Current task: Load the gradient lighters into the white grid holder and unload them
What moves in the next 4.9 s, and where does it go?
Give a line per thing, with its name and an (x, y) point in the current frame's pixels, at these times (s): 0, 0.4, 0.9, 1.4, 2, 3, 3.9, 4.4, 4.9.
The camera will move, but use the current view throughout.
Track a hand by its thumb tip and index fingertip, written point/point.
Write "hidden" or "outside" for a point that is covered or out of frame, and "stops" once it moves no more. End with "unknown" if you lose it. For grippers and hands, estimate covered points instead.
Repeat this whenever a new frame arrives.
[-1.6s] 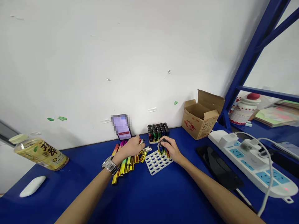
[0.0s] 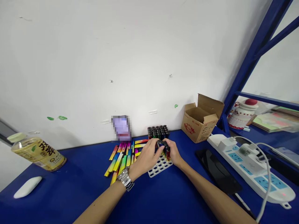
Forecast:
white grid holder: (160, 166) (159, 163) (158, 164) (159, 167) (149, 184) (151, 185) (147, 184) (144, 184) (141, 185)
blue-gold gradient lighter: (160, 144) (119, 140) (110, 157) (108, 158) (105, 159) stops
orange-gold gradient lighter: hidden hidden hidden hidden (154, 170) (154, 169) (154, 169) (148, 168) (147, 168)
left hand: (162, 146)/(161, 143) (123, 140)/(123, 142) (111, 148)/(110, 151) (112, 151)/(110, 147) (148, 188)/(149, 173) (151, 197)/(152, 179) (147, 194)/(148, 177) (142, 189)/(144, 177) (130, 177)/(132, 181)
right hand: (167, 139)/(163, 148) (166, 140)/(161, 148) (165, 140)/(161, 149) (164, 142)/(161, 152) (143, 171)/(142, 161) (148, 150)/(150, 144) (153, 151)/(154, 152) (148, 159)/(157, 164) (149, 160)/(157, 165)

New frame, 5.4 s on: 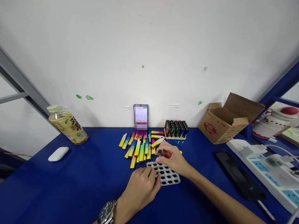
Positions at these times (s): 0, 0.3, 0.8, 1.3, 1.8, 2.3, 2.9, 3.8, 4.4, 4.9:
white grid holder: (164, 174) (165, 179) (166, 182) (166, 174) (164, 168) (164, 168) (165, 169) (165, 171) (166, 167) (167, 167)
orange-gold gradient lighter: (164, 154) (152, 158) (150, 160) (155, 154) stops
blue-gold gradient lighter: (176, 153) (176, 153) (176, 153) (173, 148) (178, 139) (173, 149) (166, 149) (153, 159) stops
blue-gold gradient lighter: hidden (176, 153) (176, 153) (176, 153) (176, 153) (176, 153) (176, 153) (176, 153) (179, 140) (186, 144)
left hand: (157, 174)/(155, 181) (158, 176)/(156, 181) (160, 180)/(158, 179) (163, 184)/(157, 182) (161, 181)/(155, 176) (161, 179)/(156, 176) stops
right hand: (154, 158)/(156, 155) (145, 159)/(153, 161) (145, 163)/(154, 168) (173, 147)/(173, 148) (174, 138)/(173, 140) (171, 140)/(173, 154) (167, 141)/(162, 148) (156, 155)/(162, 161) (176, 140)/(175, 140) (182, 135)/(183, 148)

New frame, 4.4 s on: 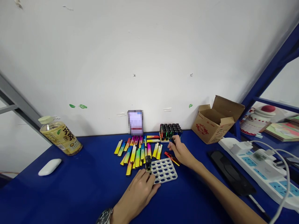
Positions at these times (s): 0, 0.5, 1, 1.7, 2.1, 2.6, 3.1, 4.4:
white grid holder: (162, 171) (163, 171) (163, 171) (161, 177) (160, 174) (165, 171) (166, 174) (168, 175)
blue-gold gradient lighter: (171, 142) (179, 147) (178, 146) (160, 163) (153, 167) (156, 167) stops
red-gold gradient lighter: (171, 159) (171, 159) (171, 159) (171, 159) (171, 159) (171, 154) (174, 151) (172, 159)
left hand: (157, 184)/(154, 185) (157, 183)/(154, 184) (157, 184)/(154, 185) (158, 188)/(155, 190) (157, 188)/(157, 190) (158, 186)/(157, 188) (157, 188)/(158, 192) (154, 178)/(152, 185)
right hand: (170, 144)/(169, 143) (176, 138)/(177, 150) (176, 139)/(178, 151) (154, 165)/(157, 172) (150, 168)/(153, 170) (170, 152)/(172, 154) (169, 150)/(173, 154) (164, 161)/(171, 165)

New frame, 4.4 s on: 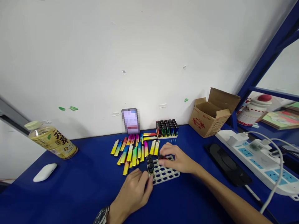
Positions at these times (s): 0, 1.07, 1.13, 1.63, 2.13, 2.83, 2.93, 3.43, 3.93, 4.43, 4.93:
red-gold gradient lighter: (164, 158) (151, 171) stops
green-gold gradient lighter: (135, 157) (135, 151) (133, 152) (127, 156) (126, 164) (146, 179) (150, 179) (150, 175) (150, 177) (150, 177) (152, 178)
yellow-gold gradient lighter: (156, 148) (157, 150) (160, 152) (168, 149) (168, 149) (169, 141) (171, 141) (175, 141) (174, 142) (164, 152) (157, 158)
left hand: (150, 176)/(149, 184) (136, 157)/(134, 159) (137, 158)/(134, 158) (133, 155)/(131, 160) (132, 158)/(127, 170) (149, 182)/(152, 180) (153, 180)/(153, 179) (156, 178)/(149, 184) (156, 180)/(151, 179) (155, 180)/(147, 182) (154, 181)/(147, 188)
right hand: (159, 159)/(166, 162) (161, 148)/(157, 148) (162, 148)/(159, 150) (167, 149)/(164, 149) (167, 148)/(164, 149) (166, 143)/(167, 144) (167, 142)/(169, 143) (169, 139)/(177, 149) (168, 142)/(176, 150) (160, 152)/(161, 149) (153, 160)/(157, 163)

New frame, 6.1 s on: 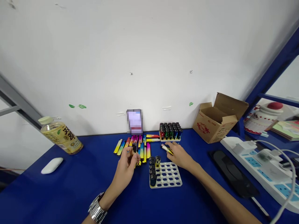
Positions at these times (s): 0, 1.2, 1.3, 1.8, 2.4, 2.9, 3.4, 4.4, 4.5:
yellow-gold gradient lighter: (167, 149) (178, 147) (179, 147) (172, 149) (165, 163) (160, 165) hidden hidden hidden
gold gradient lighter: (135, 149) (138, 163) (139, 163) (139, 163) (140, 163) (141, 164) (151, 164) (161, 167) (161, 169)
left hand: (136, 154)/(134, 154) (135, 151)/(140, 169) (135, 152)/(141, 170) (136, 152)/(143, 169) (137, 153)/(144, 170) (139, 156)/(144, 164) (143, 170)/(149, 161) (149, 169)/(148, 154) (144, 161)/(144, 154)
right hand: (169, 152)/(164, 147) (172, 144)/(181, 154) (172, 145)/(182, 154) (171, 144)/(172, 153) (162, 160)/(164, 161) (159, 165)/(165, 170) (157, 176)/(153, 160) (164, 164)/(162, 167) (162, 168)/(161, 171)

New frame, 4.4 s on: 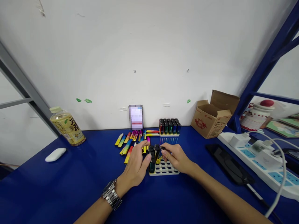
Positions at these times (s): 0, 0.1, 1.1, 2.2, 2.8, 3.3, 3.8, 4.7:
white grid holder: (164, 167) (164, 167) (164, 167) (164, 167) (164, 167) (164, 167) (164, 167) (159, 158)
magenta-gold gradient lighter: (148, 141) (148, 141) hidden (167, 137) (176, 138) (171, 135) (161, 157) hidden
blue-gold gradient lighter: hidden hidden hidden (136, 145) (137, 149) (137, 148) (138, 148) (156, 154)
left hand: (149, 155)/(148, 142) (144, 149)/(144, 144) (139, 153)/(142, 147) (140, 143)/(136, 156) (142, 144)/(136, 157) unknown
right hand: (162, 149)/(160, 154) (160, 153)/(160, 158) (153, 140)/(153, 146) (166, 139)/(166, 139) (174, 129)/(174, 141) (170, 129)/(171, 139) (160, 160)/(165, 164) (158, 150)/(154, 148)

